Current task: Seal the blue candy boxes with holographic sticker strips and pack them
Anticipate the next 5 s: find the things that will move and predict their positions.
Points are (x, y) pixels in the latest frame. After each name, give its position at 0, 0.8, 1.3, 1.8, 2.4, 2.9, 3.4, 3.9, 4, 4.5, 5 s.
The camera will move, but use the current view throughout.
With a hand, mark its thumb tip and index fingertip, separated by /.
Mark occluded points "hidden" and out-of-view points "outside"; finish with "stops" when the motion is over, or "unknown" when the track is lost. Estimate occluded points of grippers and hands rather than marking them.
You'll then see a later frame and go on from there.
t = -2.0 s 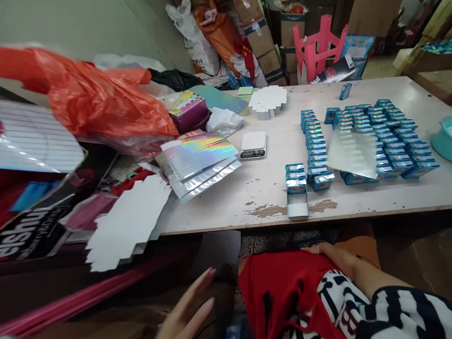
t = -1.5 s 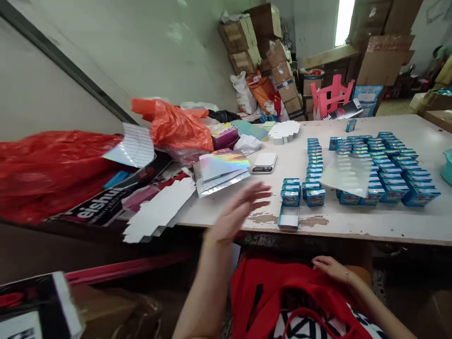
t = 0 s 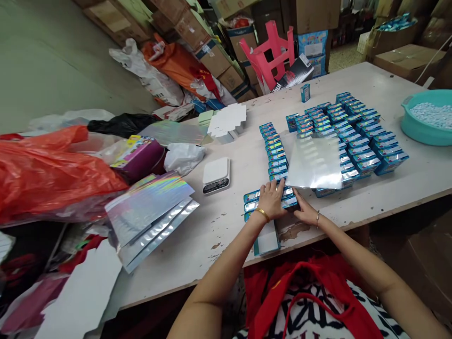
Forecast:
row of blue candy boxes: (270, 202) (256, 228) (256, 220) (258, 217) (256, 220) stops
clear plastic sleeve: (315, 162) (315, 162) (315, 162) (315, 162) (315, 162) (312, 162) (313, 165) (328, 192) (340, 216) (370, 251) (352, 238)
left hand: (287, 211)/(283, 180) (256, 261)/(238, 218) (258, 252)/(264, 219) (261, 250)/(256, 220) (303, 257)/(306, 231) (320, 232)/(321, 221) (324, 206)/(322, 202) (324, 211)/(324, 204) (331, 235)/(334, 231) (340, 244)/(342, 242) (319, 241)/(314, 239)
right hand: (295, 212)/(290, 186) (279, 242)/(274, 222) (280, 244)/(270, 227) (275, 248)/(271, 230) (312, 174)/(310, 165) (314, 165)/(311, 165) (321, 171)/(320, 172) (315, 229)/(311, 213) (334, 248)/(334, 224) (425, 250)/(386, 240) (396, 233)/(387, 242)

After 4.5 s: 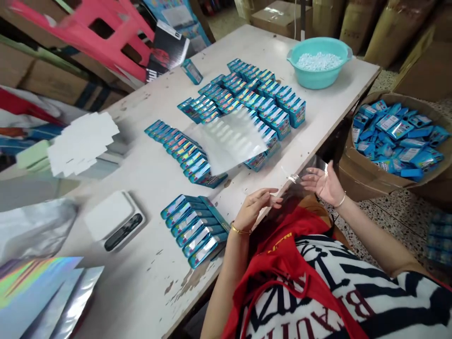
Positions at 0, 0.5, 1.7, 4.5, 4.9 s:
row of blue candy boxes: (194, 230) (194, 230) (194, 230) (167, 248) (175, 338)
blue cardboard display tray: (219, 220) (219, 220) (219, 220) hidden (196, 298)
clear plastic sleeve: (293, 183) (268, 190) (208, 222) (195, 252) (171, 265)
left hand: (271, 193)/(278, 192) (253, 202)/(254, 205) (232, 205)/(236, 226) (144, 275)/(156, 252) outside/(162, 338)
right hand: (327, 160)/(307, 170) (302, 158)/(305, 170) (241, 207)/(241, 199) (215, 228)/(215, 226) (212, 253)/(204, 254)

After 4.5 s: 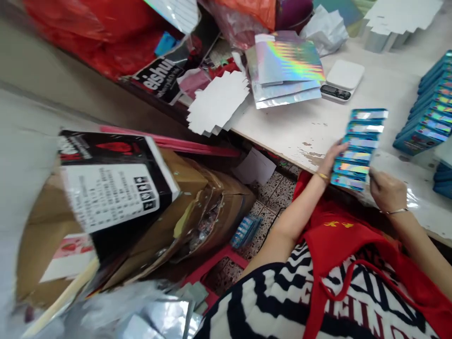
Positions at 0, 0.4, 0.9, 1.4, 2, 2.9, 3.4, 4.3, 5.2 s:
row of blue candy boxes: (359, 149) (297, 176) (317, 196) (326, 194) (338, 182) (334, 184) (334, 184) (334, 178) (327, 182)
clear plastic sleeve: (403, 190) (354, 164) (355, 166) (369, 150) (373, 150) (374, 145) (372, 142) (356, 150) (325, 172)
left hand: (339, 142)/(349, 140) (286, 168)/(295, 168) (317, 188)/(320, 180) (332, 183)/(334, 177) (343, 171)/(339, 168) (349, 144)/(343, 149) (345, 142)/(340, 148) (327, 157)/(319, 163) (321, 209)/(312, 213)
right hand: (369, 177)/(365, 173) (339, 177)/(334, 170) (348, 173)/(340, 172) (361, 169)/(351, 164) (367, 164)/(358, 151) (379, 164)/(373, 167) (374, 161)/(366, 165) (354, 182)/(352, 188) (346, 209)/(349, 219)

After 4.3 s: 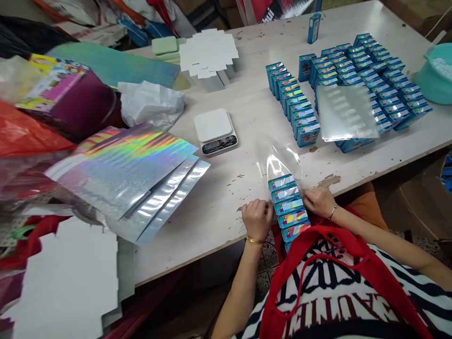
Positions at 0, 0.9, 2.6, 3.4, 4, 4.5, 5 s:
row of blue candy boxes: (289, 209) (288, 218) (304, 174) (268, 266) outside outside outside
clear plastic sleeve: (281, 171) (279, 213) (303, 172) (265, 262) outside outside outside
left hand: (268, 201)/(267, 211) (304, 246)/(302, 254) (272, 193)/(271, 186) (225, 327)/(227, 334) outside outside outside
right hand: (304, 194)/(307, 197) (318, 220)/(326, 223) (342, 152)/(335, 160) (291, 210)/(296, 202) (250, 330)/(257, 322) (252, 334)/(257, 327) outside/(259, 332)

